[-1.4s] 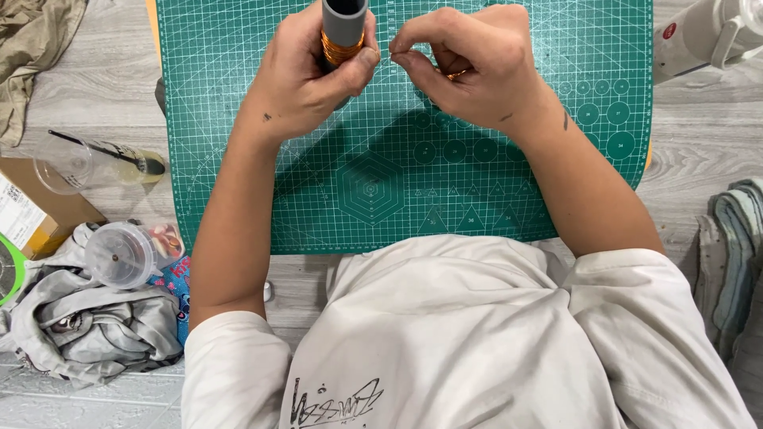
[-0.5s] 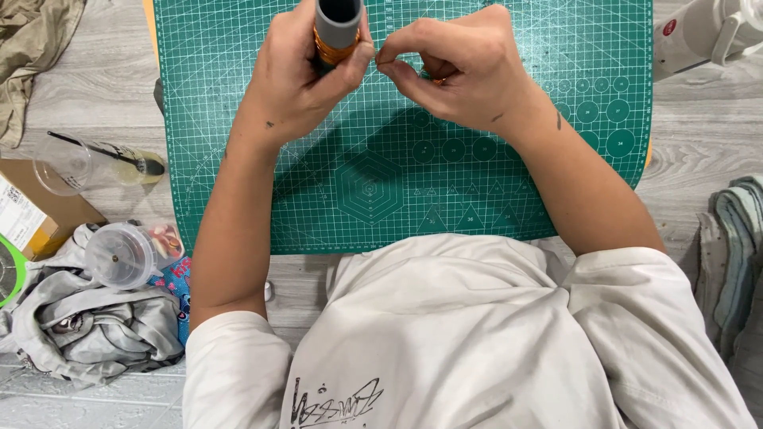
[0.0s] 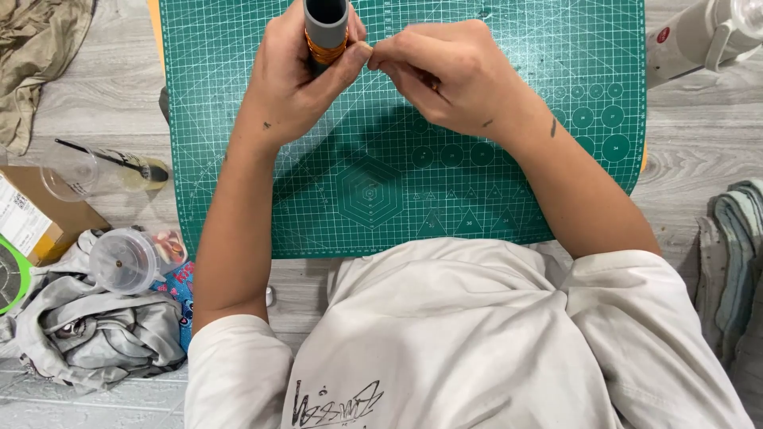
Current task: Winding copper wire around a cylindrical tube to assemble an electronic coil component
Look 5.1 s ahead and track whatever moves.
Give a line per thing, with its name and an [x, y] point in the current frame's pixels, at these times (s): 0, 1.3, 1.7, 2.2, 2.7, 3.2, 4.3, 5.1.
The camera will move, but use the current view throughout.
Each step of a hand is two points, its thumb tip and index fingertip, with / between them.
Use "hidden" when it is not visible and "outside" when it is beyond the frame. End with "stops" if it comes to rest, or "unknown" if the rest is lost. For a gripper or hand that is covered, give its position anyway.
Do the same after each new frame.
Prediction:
gray tube wound with copper wire: [325, 42] [306, 30] [249, 10] [234, 34] [226, 30] outside [327, 9] [367, 36]
left hand: [365, 47]/[357, 41] [352, 19]/[337, 42] outside/[260, 27] outside/[224, 19] outside outside [348, 38]/[341, 15] [376, 64]/[377, 21]
right hand: [388, 56]/[376, 66] [379, 79]/[373, 88] [389, 63]/[382, 82] [398, 45]/[386, 68] [440, 19]/[421, 56] outside/[431, 39] [383, 60]/[375, 64] [418, 52]/[391, 51]

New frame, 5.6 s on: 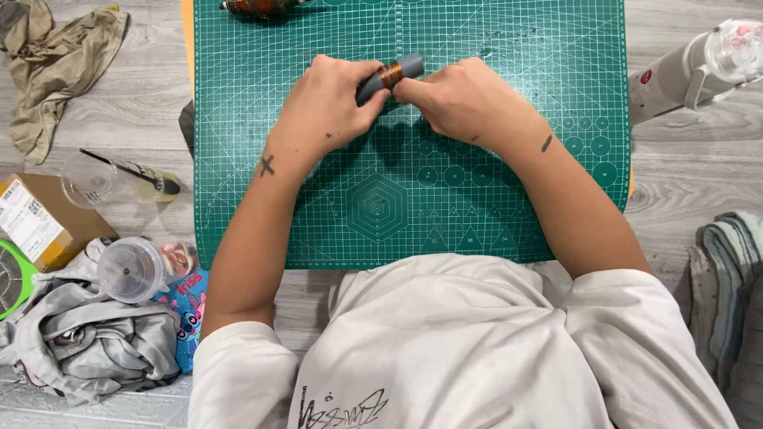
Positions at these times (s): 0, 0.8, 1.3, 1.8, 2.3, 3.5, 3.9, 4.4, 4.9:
gray tube wound with copper wire: [387, 77] [408, 120] [375, 63] [393, 70] [392, 75] [396, 70] [400, 70] [403, 76] [398, 68]
left hand: [385, 93]/[382, 89] [421, 136]/[398, 99] [388, 62]/[390, 53] [392, 62]/[416, 53] [384, 55]/[415, 55] [389, 72]/[399, 52] [398, 75]/[400, 56] [413, 87]/[399, 62] [402, 73]/[395, 48]
right hand: [435, 94]/[412, 97] [427, 79]/[418, 94] [417, 65]/[409, 75] [406, 81]/[411, 73] [421, 65]/[423, 57] [428, 48]/[435, 49] [433, 44]/[433, 46] [432, 42]/[436, 43] [433, 49]/[430, 45]

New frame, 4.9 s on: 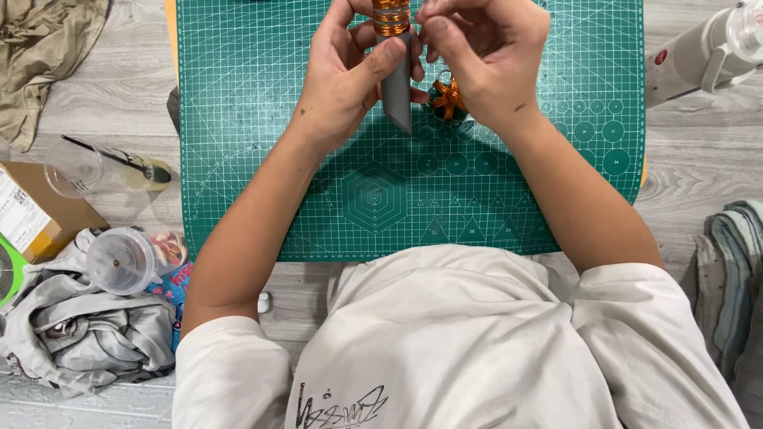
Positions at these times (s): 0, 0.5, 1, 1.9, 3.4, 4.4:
gray tube wound with copper wire: [393, 42] [393, 37] [380, 38] [385, 52] [372, 51] [385, 64]
left hand: [398, 47]/[391, 19] [386, 30]/[410, 15] [364, 11]/[405, 16] [371, 23]/[418, 42] [355, 18]/[399, 36] [373, 38]/[412, 53]
right hand: [433, 19]/[430, 15] [437, 20]/[434, 32] [436, 24]/[431, 28] [413, 42]/[424, 42] [430, 33]/[437, 36] [426, 24]/[434, 41]

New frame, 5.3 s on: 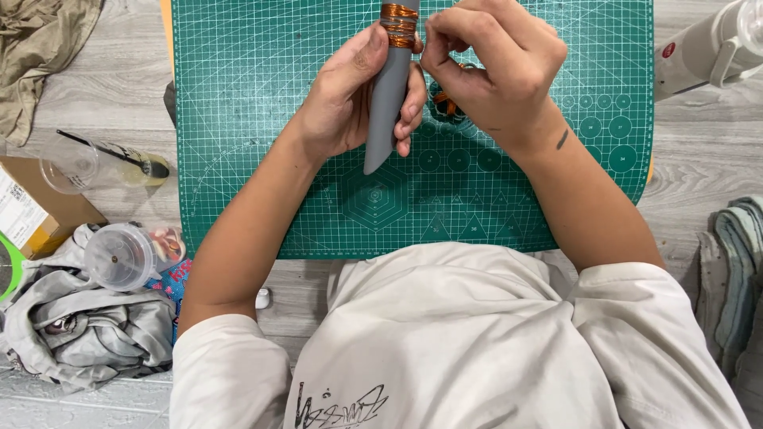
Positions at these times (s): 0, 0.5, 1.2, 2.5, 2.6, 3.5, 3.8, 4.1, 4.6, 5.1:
left hand: [385, 35]/[421, 46] [380, 28]/[418, 44] [387, 45]/[420, 22] [388, 41]/[424, 22] [386, 40]/[421, 12] [386, 40]/[423, 16] [389, 42]/[423, 20] [389, 45]/[422, 23] [390, 53]/[423, 10] [397, 56]/[425, 17]
right hand: [436, 10]/[436, 29] [424, 30]/[421, 27] [433, 4]/[438, 17] [428, 27]/[427, 33] [433, 23]/[428, 30] [424, 18]/[427, 23] [423, 17]/[426, 22] [420, 17]/[424, 18] [424, 20]/[428, 17] [427, 16]/[431, 13]

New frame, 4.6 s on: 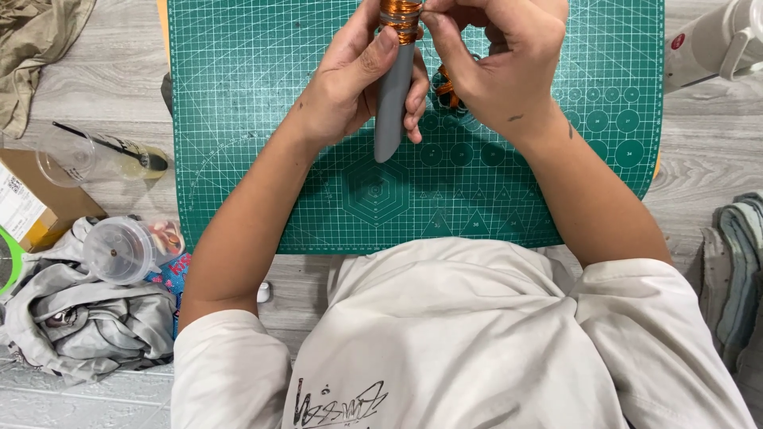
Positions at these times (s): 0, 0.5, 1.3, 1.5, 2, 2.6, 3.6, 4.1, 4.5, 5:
gray tube wound with copper wire: [397, 52] [400, 51] [401, 45] [401, 45] [404, 41] [392, 20] [402, 26] [393, 28] [387, 29] [380, 30]
left hand: [392, 43]/outside [398, 46]/[428, 4] [400, 52]/outside [403, 54]/outside [407, 53]/[422, 1] [382, 15]/outside [392, 14]/[424, 6] [377, 5]/[410, 5] [367, 5]/[394, 2] [354, 0]/[397, 7]
right hand: [427, 8]/[432, 4] [430, 3]/[435, 0] [429, 9]/[433, 12] [431, 11]/[431, 12] [426, 13]/[433, 20] outside/[463, 17] outside/[480, 30] [478, 5]/[470, 23] [434, 29]/[425, 32] [420, 9]/[419, 17]

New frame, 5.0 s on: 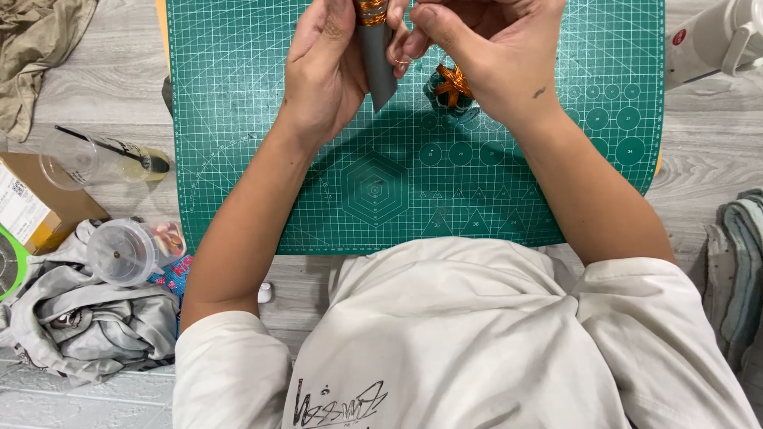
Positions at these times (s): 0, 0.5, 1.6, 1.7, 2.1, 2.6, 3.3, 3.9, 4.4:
gray tube wound with copper wire: [373, 30] [378, 37] [387, 43] stops
left hand: [346, 0]/[389, 6] [361, 11]/[393, 21] [373, 26]/[410, 2] [372, 26]/[409, 8] [378, 26]/[410, 6] [374, 26]/[410, 10] [375, 18]/[409, 20] [377, 18]/[410, 16] [379, 17]/[414, 6]
right hand: [411, 8]/[411, 16] [410, 18]/[414, 23] [428, 21]/[421, 31] [426, 19]/[419, 31] [423, 13]/[424, 30] [417, 12]/[419, 25] [422, 7]/[419, 26] [425, 6]/[420, 29] [428, 10]/[421, 24]

